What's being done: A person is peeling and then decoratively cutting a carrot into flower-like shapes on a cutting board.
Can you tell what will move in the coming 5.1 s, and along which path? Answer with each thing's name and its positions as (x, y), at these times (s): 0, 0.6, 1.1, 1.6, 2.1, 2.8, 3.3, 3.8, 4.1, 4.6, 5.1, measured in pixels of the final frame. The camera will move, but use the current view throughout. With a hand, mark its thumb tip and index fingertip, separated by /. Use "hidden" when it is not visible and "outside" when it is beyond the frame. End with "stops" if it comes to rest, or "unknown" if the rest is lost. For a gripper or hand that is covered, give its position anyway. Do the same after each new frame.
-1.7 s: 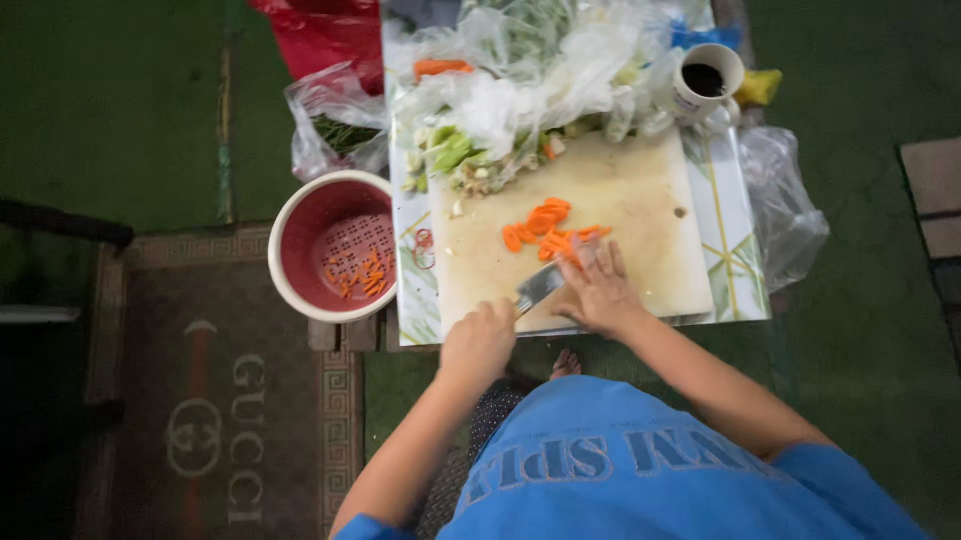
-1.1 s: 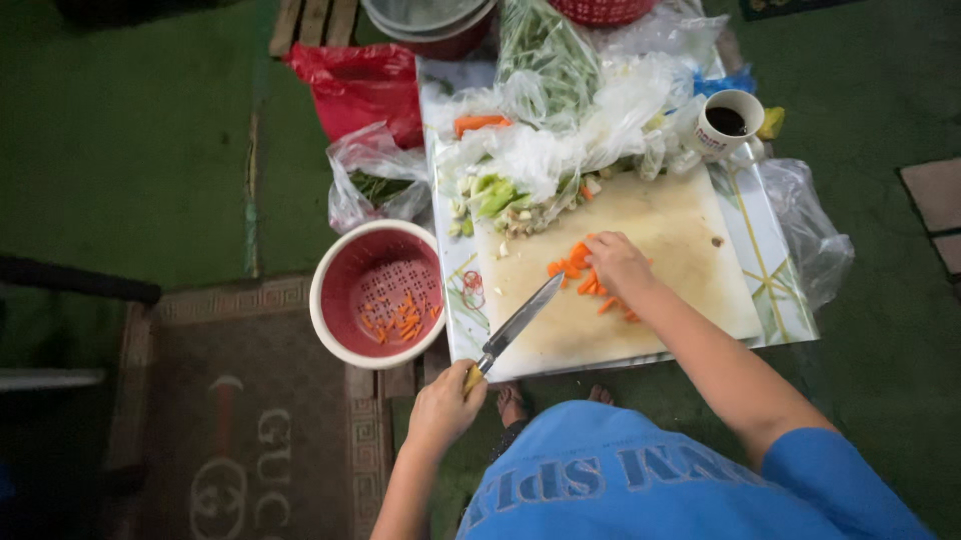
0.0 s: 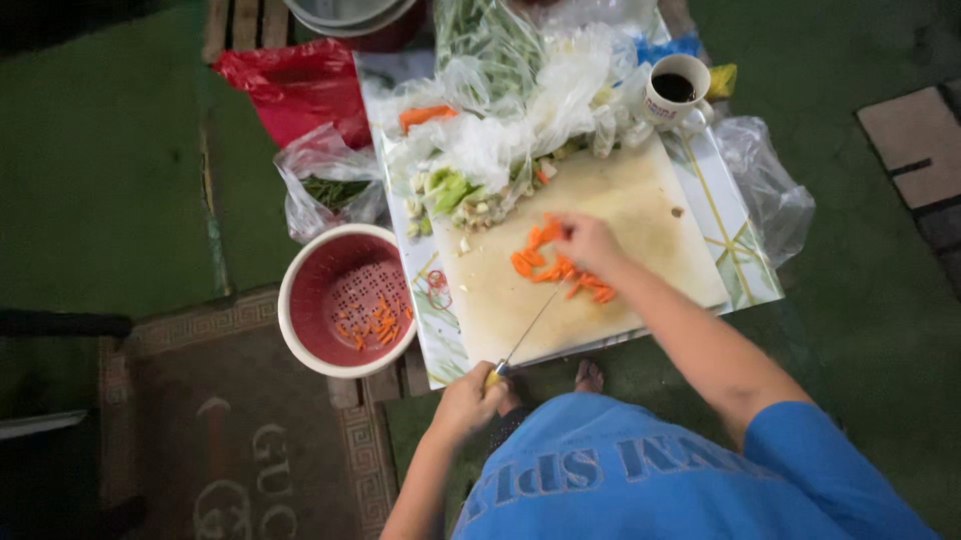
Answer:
kitchen knife with yellow handle: (518, 345) (572, 294) (588, 317) (592, 302) (593, 288) (600, 292) (548, 274) (542, 293) (569, 312) (580, 314) (600, 280)
left hand: (504, 385)/(499, 373) (565, 331)/(554, 327) (585, 348)/(573, 353) (589, 332)/(573, 342) (584, 319)/(571, 326) (598, 327)/(582, 332) (545, 320)/(531, 323) (532, 334)/(521, 335) (552, 341)/(542, 342) (569, 343)/(560, 345) (590, 311)/(575, 319)
right hand: (554, 246)/(557, 235) (608, 306)/(593, 296) (613, 303)/(602, 304) (607, 298)/(599, 292) (617, 301)/(600, 301) (615, 303)/(604, 306) (552, 235)/(537, 218) (590, 218)/(595, 204) (620, 274)/(619, 274) (603, 299)/(592, 296) (605, 299)/(594, 295)

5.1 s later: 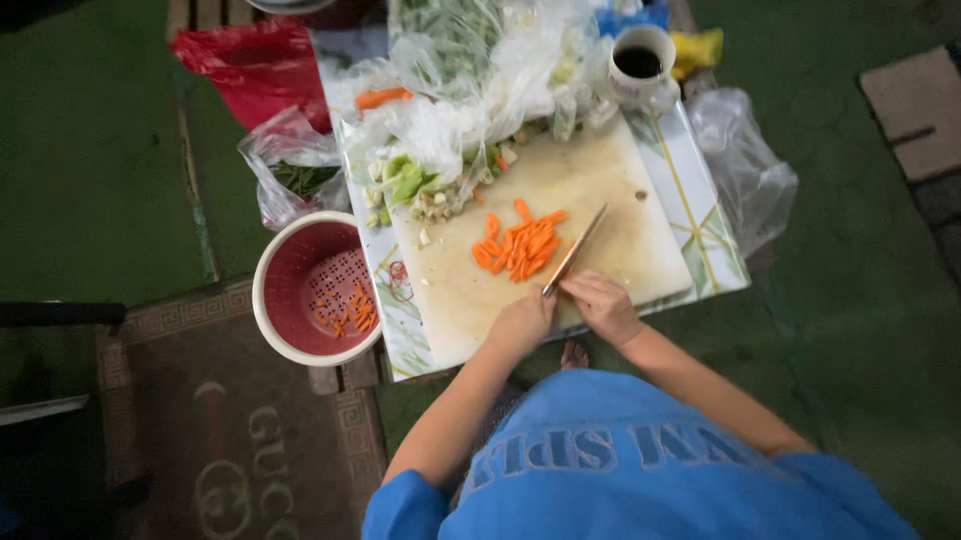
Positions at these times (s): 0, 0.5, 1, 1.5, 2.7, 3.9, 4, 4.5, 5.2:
kitchen knife with yellow handle: (565, 266) (530, 260) (483, 268) (544, 300) (472, 341) (469, 324) (513, 329) (533, 299) (557, 280)
left hand: (554, 299)/(541, 306) (523, 301)/(513, 307) (478, 314)/(471, 315) (531, 331)/(515, 335) (453, 403)/(447, 374) (441, 367)/(445, 345) (483, 365)/(491, 337) (515, 346)/(523, 307) (534, 331)/(544, 293)
right hand: (570, 285)/(558, 282) (549, 271)/(542, 265) (543, 208)/(536, 190) (570, 296)/(565, 289) (545, 281)/(539, 257) (564, 220)/(578, 204) (597, 226)/(603, 213) (578, 285)/(563, 281) (566, 280)/(563, 280)

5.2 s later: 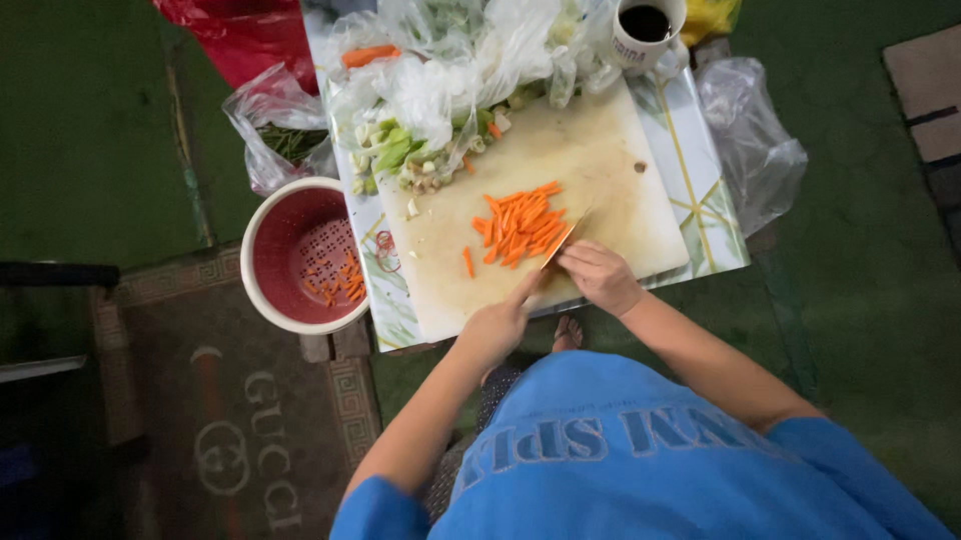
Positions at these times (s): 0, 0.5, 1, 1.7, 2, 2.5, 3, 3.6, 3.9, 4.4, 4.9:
kitchen knife with yellow handle: (550, 258) (512, 281) (388, 317) (432, 316) (490, 283) (553, 269) (483, 291) (546, 268) (440, 263) (293, 320) (276, 305)
bunch of cut carrot sticks: (521, 224) (521, 224) (522, 224) (526, 225) (526, 225) (526, 225) (512, 228) (556, 208) (461, 207) (334, 270) (334, 266)
left hand: (524, 309)/(536, 271) (503, 322)/(524, 283) (372, 363)/(381, 318) (407, 361)/(415, 338) (472, 328)/(478, 298) (535, 315)/(544, 289) (490, 323)/(470, 296) (558, 298)/(544, 262) (454, 304)/(446, 267) (302, 345)/(291, 326) (291, 331)/(275, 315)
right hand: (560, 259)/(557, 258) (546, 259)/(545, 249) (487, 231)/(488, 221) (524, 211)/(526, 198) (571, 274)/(558, 265) (561, 273)/(559, 271) (485, 244)/(503, 190) (545, 212)/(546, 193) (436, 210)/(443, 192) (313, 243)/(334, 232) (299, 209)/(315, 227)

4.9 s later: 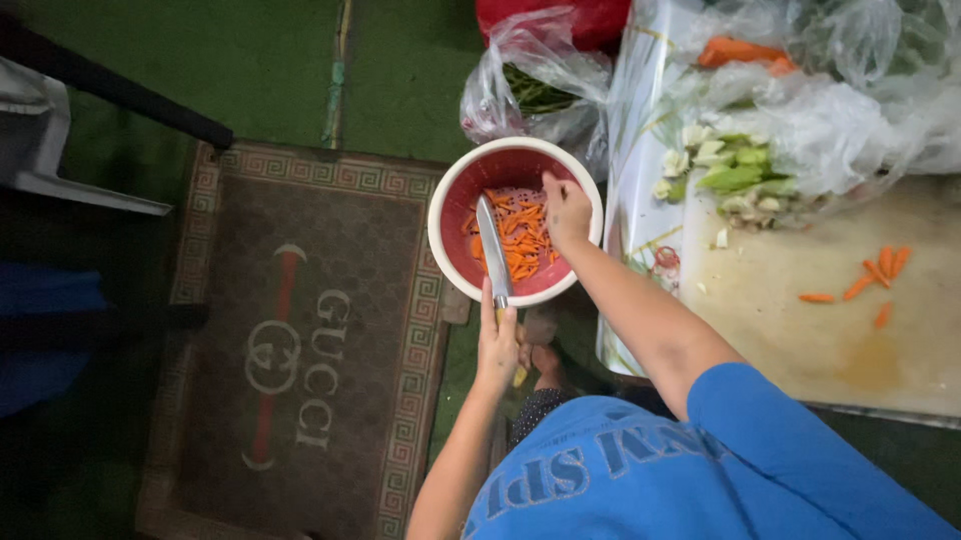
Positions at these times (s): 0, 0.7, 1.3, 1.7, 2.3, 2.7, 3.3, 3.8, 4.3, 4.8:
kitchen knife with yellow handle: (497, 273) (626, 318) (790, 380) (795, 358) (511, 291) (568, 279) (603, 265) (739, 320) (818, 353) (820, 358)
peeled carrot: (740, 52) (740, 52) (740, 52) (740, 52) (740, 52) (731, 51) outside (812, 354) (816, 365) (810, 369)
left hand: (510, 308)/(488, 281) (634, 376)/(605, 337) (776, 432)/(770, 386) (794, 406)/(787, 354) (522, 345)/(495, 300) (572, 341)/(548, 295) (609, 326)/(581, 281) (703, 366)/(700, 335) (764, 399)/(800, 361) (782, 402)/(812, 364)
right hand: (540, 175)/(540, 198) (818, 275)/(843, 264) (796, 316)/(816, 288) (828, 300)/(849, 273) (597, 190)/(588, 183) (732, 51)/(715, 53) (817, 3)/outside (792, 380)/(795, 353) (776, 401)/(827, 339) (787, 402)/(819, 347)

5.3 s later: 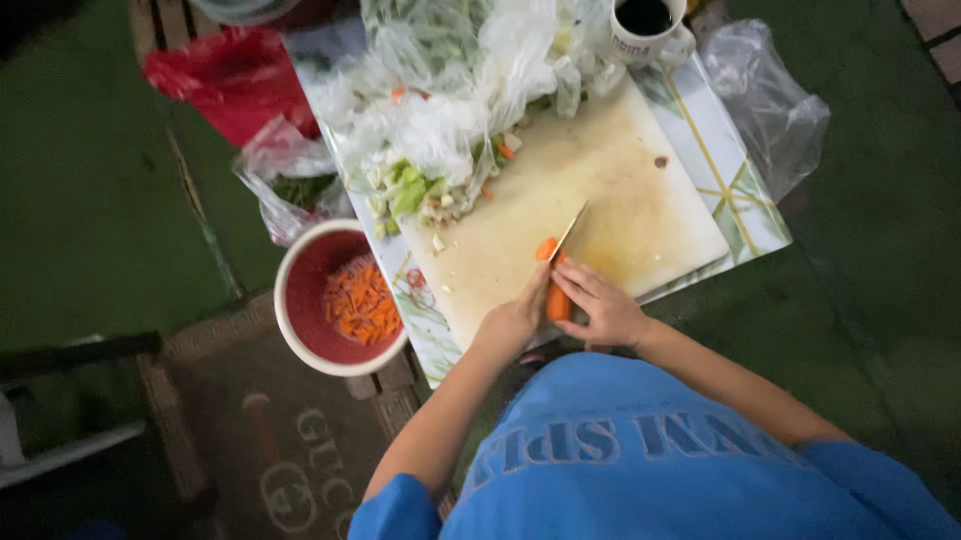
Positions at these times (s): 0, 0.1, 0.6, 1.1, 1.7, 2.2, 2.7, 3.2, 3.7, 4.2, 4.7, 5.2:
kitchen knife with yellow handle: (556, 251) (553, 256) (542, 280) (550, 269) (545, 283) (545, 290) (557, 278) (561, 275) (555, 286) (567, 281) (493, 326) (499, 327)
left hand: (546, 302)/(555, 255) (531, 307)/(544, 267) (511, 339)/(529, 302) (526, 319)/(541, 283) (518, 337)/(540, 298) (514, 347)/(535, 305) (529, 332)/(544, 295) (538, 327)/(553, 287) (521, 350)/(539, 306) (544, 329)/(559, 296) (463, 390)/(471, 342) (477, 375)/(492, 332)
right hand: (552, 325)/(550, 275) (553, 322)/(553, 271) (549, 314)/(553, 275) (551, 308)/(554, 278) (560, 299)/(559, 280) (561, 298)/(557, 282) (564, 296)/(558, 288) (568, 293)/(562, 286) (568, 293)/(562, 286) (573, 289)/(560, 280) (561, 277)/(557, 261) (591, 281)/(596, 267)

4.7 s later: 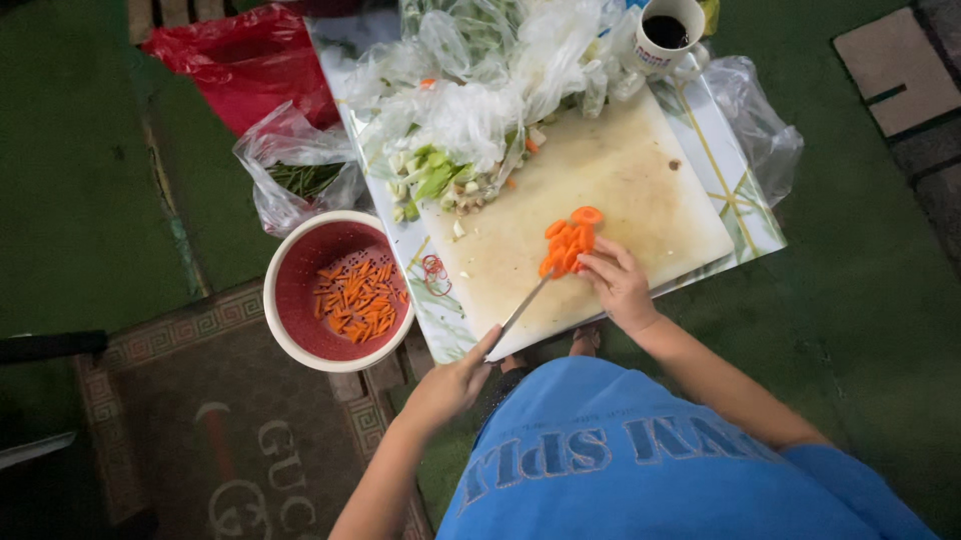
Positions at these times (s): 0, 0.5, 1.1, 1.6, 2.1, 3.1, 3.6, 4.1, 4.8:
kitchen knife with yellow handle: (518, 310) (524, 312) (550, 268) (587, 267) (599, 253) (566, 295) (487, 310) (447, 322) (523, 338)
left hand: (487, 373)/(495, 327) (502, 359)/(516, 317) (533, 316)/(542, 274) (559, 320)/(572, 283) (575, 298)/(587, 265) (549, 333)/(584, 295) (474, 374)/(475, 329) (444, 382)/(438, 338) (490, 384)/(506, 344)
right hand: (579, 269)/(577, 253) (600, 279)/(604, 266) (601, 271)/(603, 256) (597, 271)/(593, 263) (597, 273)/(594, 266) (591, 265)/(580, 271) (548, 239)/(541, 222) (550, 244)/(531, 252) (584, 235)/(573, 210)

